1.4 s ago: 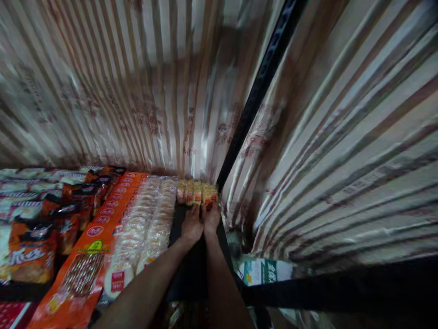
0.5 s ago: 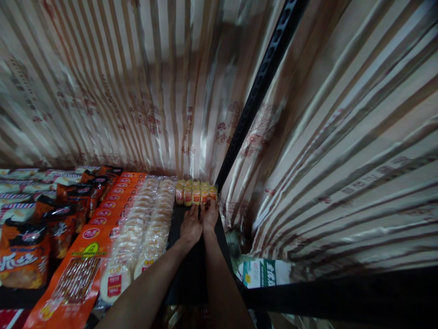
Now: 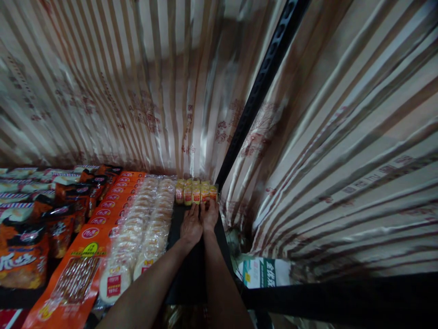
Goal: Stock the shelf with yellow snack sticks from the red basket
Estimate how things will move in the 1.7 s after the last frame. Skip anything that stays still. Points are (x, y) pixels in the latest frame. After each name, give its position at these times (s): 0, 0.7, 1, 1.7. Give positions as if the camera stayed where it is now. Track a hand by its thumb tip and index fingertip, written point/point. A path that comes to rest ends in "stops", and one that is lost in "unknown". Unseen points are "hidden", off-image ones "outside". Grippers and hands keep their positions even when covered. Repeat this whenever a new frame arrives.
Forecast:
left hand: (199, 217)/(197, 206) (199, 218)/(199, 207) (199, 218)/(199, 207) (200, 228)/(202, 224)
right hand: (204, 203)/(205, 200) (205, 204)/(202, 198) (205, 204)/(201, 200) (205, 217)/(201, 212)

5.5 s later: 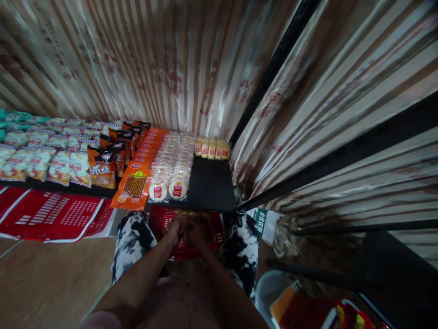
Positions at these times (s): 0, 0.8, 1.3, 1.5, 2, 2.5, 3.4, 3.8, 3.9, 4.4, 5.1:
yellow snack stick pack: (186, 222) (183, 224) (183, 226) (184, 227) (185, 227) (187, 229) (192, 224) (194, 224) (194, 224) (197, 223) (202, 215)
left hand: (186, 218)/(186, 216) (177, 228)/(178, 219) (175, 230)/(176, 221) (176, 230)/(177, 221) (177, 229)/(178, 221) (179, 225)/(180, 221) (184, 214)/(186, 218) (186, 214)/(189, 218) (187, 216)/(189, 218) (188, 219)/(190, 218) (201, 223)/(197, 219)
right hand: (190, 230)/(183, 227) (196, 226)/(190, 221) (194, 230)/(190, 222) (194, 230)/(192, 223) (196, 232)/(189, 223) (192, 238)/(190, 224) (198, 232)/(196, 225) (202, 228)/(199, 224) (203, 227)/(200, 223) (206, 220)/(207, 216) (206, 207)/(208, 199)

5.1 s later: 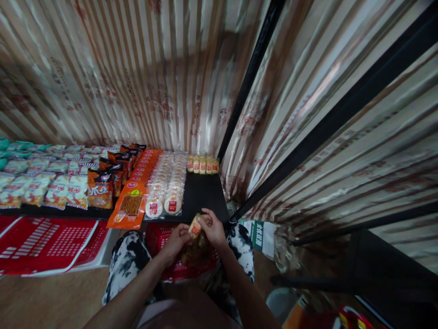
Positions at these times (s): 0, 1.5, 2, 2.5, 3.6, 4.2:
yellow snack stick pack: (196, 227) (209, 189) (214, 181) (216, 173) (218, 167) (217, 168)
left hand: (195, 235)/(192, 232) (204, 197)/(206, 193) (210, 188)/(212, 184) (213, 182)/(216, 177) (217, 175)/(217, 170) (213, 176)/(213, 172)
right hand: (199, 219)/(201, 211) (212, 194)/(213, 188) (214, 186)/(216, 181) (215, 182)/(219, 175) (216, 178)/(219, 171) (214, 179)/(215, 173)

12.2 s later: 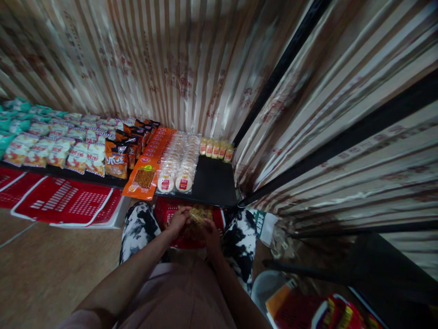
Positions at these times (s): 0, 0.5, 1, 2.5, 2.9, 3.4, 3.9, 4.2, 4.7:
yellow snack stick pack: (197, 218) (199, 216) (201, 216) (207, 215) (210, 212) (211, 203) (213, 192) (212, 187) (211, 181)
left hand: (192, 213)/(192, 209) (195, 211)/(196, 208) (197, 212)/(198, 208) (203, 222)/(203, 213) (208, 220)/(204, 213) (209, 209)/(205, 206) (210, 201)/(209, 197) (205, 194)/(208, 191) (207, 188)/(208, 184)
right hand: (201, 226)/(203, 221) (205, 227)/(205, 222) (208, 226)/(207, 222) (220, 216)/(213, 212) (221, 211)/(215, 204) (217, 204)/(218, 196) (215, 197)/(216, 192) (214, 192)/(215, 186) (214, 187)/(214, 180)

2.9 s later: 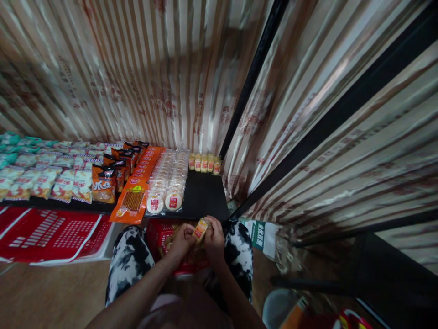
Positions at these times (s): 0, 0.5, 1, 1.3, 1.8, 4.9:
yellow snack stick pack: (200, 229) (200, 220) (202, 208) (201, 202) (201, 196) hidden
left hand: (198, 238)/(194, 232) (199, 227)/(195, 223) (199, 217)/(198, 213) (195, 211)/(198, 207) (197, 203)/(198, 200) unknown
right hand: (211, 228)/(205, 220) (207, 220)/(208, 212) (204, 213)/(206, 207) (204, 207)/(205, 201) (204, 202)/(204, 194) unknown

